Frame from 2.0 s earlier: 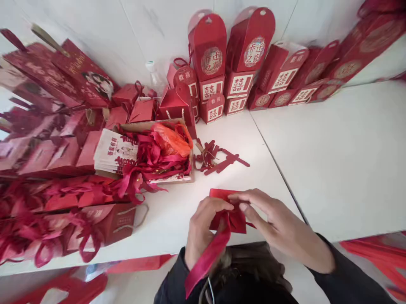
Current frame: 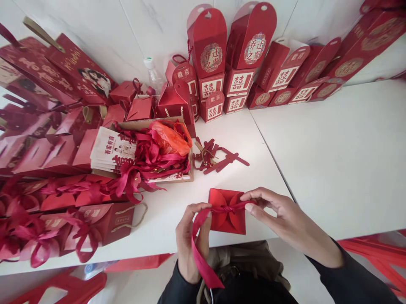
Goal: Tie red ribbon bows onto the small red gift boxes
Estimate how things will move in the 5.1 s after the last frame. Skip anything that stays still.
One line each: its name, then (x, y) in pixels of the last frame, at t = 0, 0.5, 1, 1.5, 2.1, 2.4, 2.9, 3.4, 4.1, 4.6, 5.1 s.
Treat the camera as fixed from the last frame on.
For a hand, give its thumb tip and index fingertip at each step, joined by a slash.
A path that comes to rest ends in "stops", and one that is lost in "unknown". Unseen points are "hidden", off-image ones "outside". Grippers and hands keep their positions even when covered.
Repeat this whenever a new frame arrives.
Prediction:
small square red gift box: (227, 211) (227, 211) (228, 211) (232, 216) (231, 221) (228, 220) stops
red satin ribbon: (221, 209) (222, 209) (223, 209) (225, 214) (226, 221) (225, 220) (224, 217) (227, 216) (222, 209) (225, 214) (229, 215)
left hand: (207, 211)/(210, 209) (213, 210)/(216, 211) (208, 209)/(209, 215) (199, 209)/(201, 218) (200, 210)/(202, 215) (197, 214)/(199, 223) (194, 219)/(193, 215) (203, 219)/(207, 217) (229, 233)/(234, 211) (202, 211)/(207, 221) (212, 214)/(215, 217)
right hand: (246, 201)/(240, 202) (243, 203)/(240, 201) (248, 202)/(253, 216) (255, 209)/(267, 220) (256, 217)/(259, 228) (255, 221)/(261, 233) (257, 210)/(257, 216) (255, 216)/(252, 218) (240, 222)/(228, 225) (250, 208)/(245, 206) (254, 213)/(246, 214)

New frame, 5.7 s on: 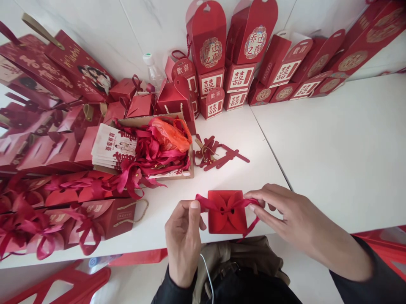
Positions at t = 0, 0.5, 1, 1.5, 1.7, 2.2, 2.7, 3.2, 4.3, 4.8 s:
left hand: (197, 200)/(202, 214) (208, 224)/(210, 194) (201, 212)/(205, 206) (208, 218)/(212, 218) (209, 215)/(213, 221) (215, 210)/(213, 202) (220, 209)/(224, 212) (224, 206)/(225, 212) (231, 207)/(239, 211) (228, 205)/(235, 205)
right hand: (252, 203)/(244, 201) (249, 202)/(242, 198) (244, 208)/(240, 213) (244, 208)/(243, 213) (245, 206)/(241, 208) (227, 210)/(223, 215) (236, 206)/(227, 199) (243, 206)/(237, 209) (236, 208)/(226, 203) (235, 206)/(229, 202)

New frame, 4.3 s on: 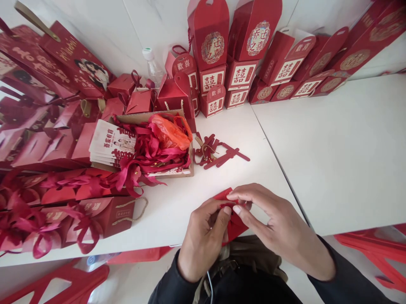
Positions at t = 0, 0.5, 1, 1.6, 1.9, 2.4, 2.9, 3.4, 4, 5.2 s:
small square red gift box: (230, 215) (229, 215) (230, 216) (230, 216) (228, 216) (223, 217) (225, 216) (222, 215) stops
red satin ribbon: (230, 205) (229, 205) (230, 207) (228, 210) (226, 212) (224, 209) (229, 213) (224, 212) stops
left hand: (232, 206)/(240, 209) (229, 203)/(236, 204) (231, 203)/(238, 206) (235, 208)/(232, 209) (232, 214)/(230, 204) (217, 215)/(227, 199) (220, 212)/(229, 209) (215, 214)/(221, 199) (211, 215)/(217, 200) (209, 219)/(213, 204)
right hand: (237, 207)/(227, 202) (236, 204)/(230, 201) (235, 204)/(234, 209) (237, 213)/(233, 213) (237, 211)/(231, 205) (234, 211)/(227, 202) (232, 208)/(222, 208) (231, 207)/(229, 214) (232, 206)/(233, 213) (236, 204)/(229, 202)

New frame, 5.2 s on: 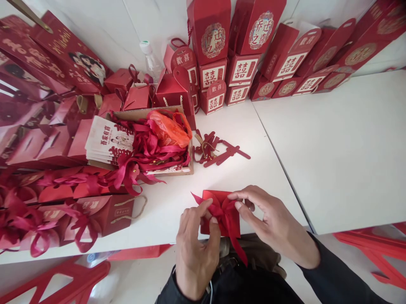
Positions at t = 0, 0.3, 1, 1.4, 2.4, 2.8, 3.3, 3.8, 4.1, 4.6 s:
red satin ribbon: (222, 210) (221, 210) (222, 208) (223, 207) (226, 209) (225, 208) (226, 207) (225, 205) stops
left hand: (208, 218)/(212, 202) (207, 216)/(214, 206) (206, 215)/(212, 218) (213, 216)/(214, 214) (207, 217)/(212, 218) (211, 217)/(216, 214) (210, 217)/(215, 218) (210, 215)/(215, 218) (209, 214)/(213, 216) (210, 212)/(212, 214)
right hand: (236, 203)/(229, 201) (235, 201)/(235, 208) (235, 197)/(240, 210) (232, 201)/(235, 204) (236, 197)/(241, 211) (235, 205)/(235, 205) (240, 194)/(242, 208) (239, 193)/(241, 200) (238, 195)/(243, 198) (241, 192)/(244, 196)

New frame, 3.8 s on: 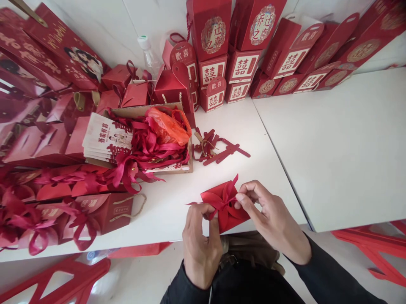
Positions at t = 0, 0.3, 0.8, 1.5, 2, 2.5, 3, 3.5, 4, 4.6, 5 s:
left hand: (209, 213)/(215, 216) (208, 212)/(212, 214) (209, 210)/(211, 212) (208, 208)/(207, 228) (203, 206)/(193, 196) (221, 200)/(226, 198) (221, 198)/(226, 197) (222, 201)/(228, 202) (222, 200)/(227, 201) (220, 202)/(224, 199) (212, 204)/(218, 206)
right hand: (238, 192)/(240, 198) (238, 193)/(243, 196) (241, 191)/(244, 195) (241, 186)/(246, 191) (243, 192)/(245, 193) (239, 188)/(239, 198) (245, 186)/(246, 198) (236, 183)/(236, 191) (238, 197)/(235, 198) (241, 196)/(241, 196) (238, 197)/(237, 194)

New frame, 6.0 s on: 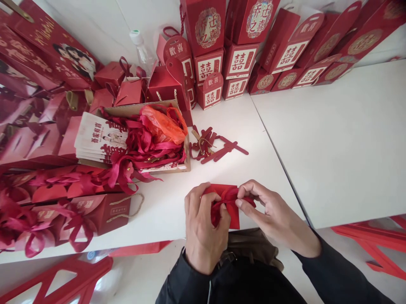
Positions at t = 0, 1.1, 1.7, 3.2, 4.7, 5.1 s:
left hand: (217, 204)/(221, 200) (210, 224)/(207, 222) (201, 223)/(199, 227) (214, 206)/(218, 207) (203, 217)/(206, 221) (198, 217)/(203, 224)
right hand: (238, 197)/(241, 202) (236, 202)/(239, 200) (237, 202)/(239, 208) (234, 202)/(234, 207) (242, 186)/(233, 184) (235, 191)/(236, 196)

